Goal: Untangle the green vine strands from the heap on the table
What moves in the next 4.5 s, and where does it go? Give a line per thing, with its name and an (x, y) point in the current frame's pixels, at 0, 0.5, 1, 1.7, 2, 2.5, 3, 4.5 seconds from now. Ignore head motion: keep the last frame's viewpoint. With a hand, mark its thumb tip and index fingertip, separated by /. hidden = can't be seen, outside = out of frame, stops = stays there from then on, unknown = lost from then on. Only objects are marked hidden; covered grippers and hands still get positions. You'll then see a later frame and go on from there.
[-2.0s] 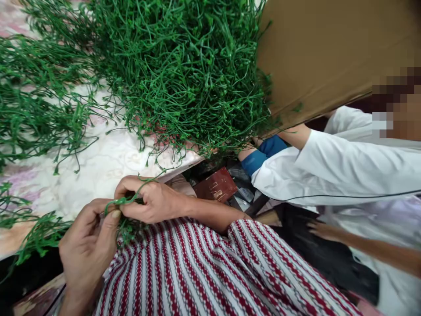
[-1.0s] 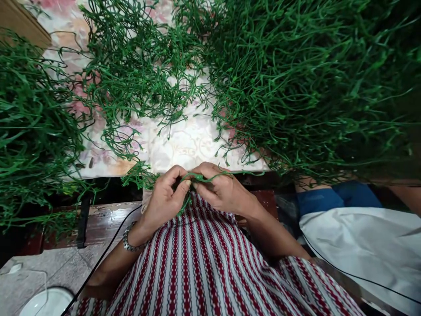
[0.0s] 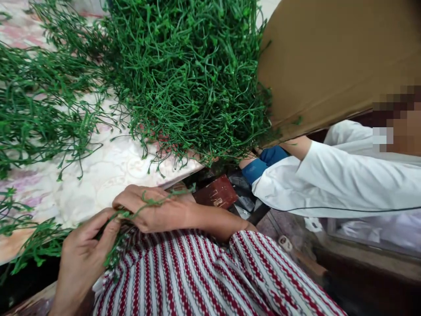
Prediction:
small tangle of green vine strands: (124, 223) (109, 248) (98, 219) (107, 210) (111, 214) (111, 211) (112, 217) (101, 224)
right hand: (126, 214)/(122, 213) (120, 236)/(135, 238) (108, 210)/(119, 217) (112, 210)/(115, 213) (103, 232)/(117, 224) (112, 216)/(111, 222) (113, 215)/(110, 216) (109, 233)/(117, 236)

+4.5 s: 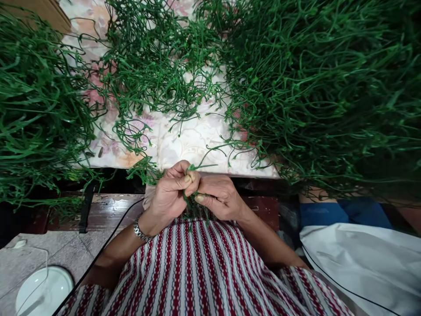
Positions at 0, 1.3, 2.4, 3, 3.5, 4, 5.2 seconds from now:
small tangle of green vine strands: (194, 186) (197, 183) (195, 179) (198, 176) (201, 185) (207, 190) (201, 177)
left hand: (196, 174)/(191, 173) (188, 167)/(183, 167) (195, 167)/(190, 166) (193, 169)/(189, 168) (204, 176)/(200, 170) (214, 182)/(209, 183) (200, 152)/(190, 150)
right hand: (196, 197)/(195, 202) (256, 169)/(243, 173) (200, 188)/(198, 179) (203, 182)/(206, 188) (203, 187)/(207, 191) (208, 196)/(205, 199) (203, 179)/(199, 178)

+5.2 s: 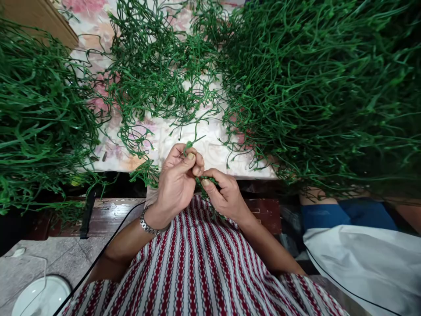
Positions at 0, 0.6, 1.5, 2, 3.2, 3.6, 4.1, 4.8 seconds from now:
small tangle of green vine strands: (201, 178) (209, 179) (213, 180) (208, 177) (197, 181) (197, 180) (219, 186) (216, 185)
left hand: (199, 154)/(189, 153) (206, 179)/(199, 155) (206, 184)/(205, 183) (205, 172)/(207, 167) (183, 157)/(184, 159) (189, 160)/(193, 157) (202, 200)/(220, 192) (208, 181)/(211, 185)
right hand: (202, 181)/(199, 180) (209, 181)/(207, 177) (211, 179)/(210, 180) (205, 178)/(205, 179) (208, 175)/(204, 179) (202, 181)/(203, 183) (212, 183)/(214, 189) (206, 194)/(206, 174)

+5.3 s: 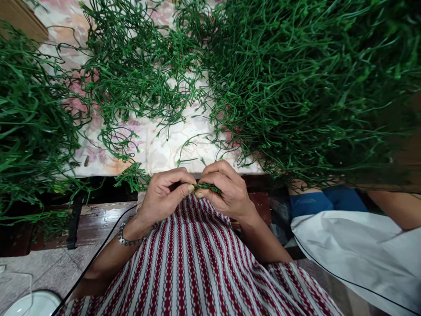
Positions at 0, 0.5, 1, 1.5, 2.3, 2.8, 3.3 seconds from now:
small tangle of green vine strands: (203, 186) (205, 184) (203, 191) (198, 185) (196, 178) (196, 181) (229, 187)
left hand: (195, 186)/(199, 188) (196, 185)/(198, 190) (192, 191)/(196, 196) (171, 206)/(187, 215) (189, 171)/(191, 173) (191, 184)/(193, 187) unknown
right hand: (196, 194)/(198, 185) (195, 193)/(198, 183) (203, 191)/(204, 192) (222, 193)/(223, 200) (188, 187)/(190, 171) (199, 187)/(198, 189) (223, 207)/(225, 213)

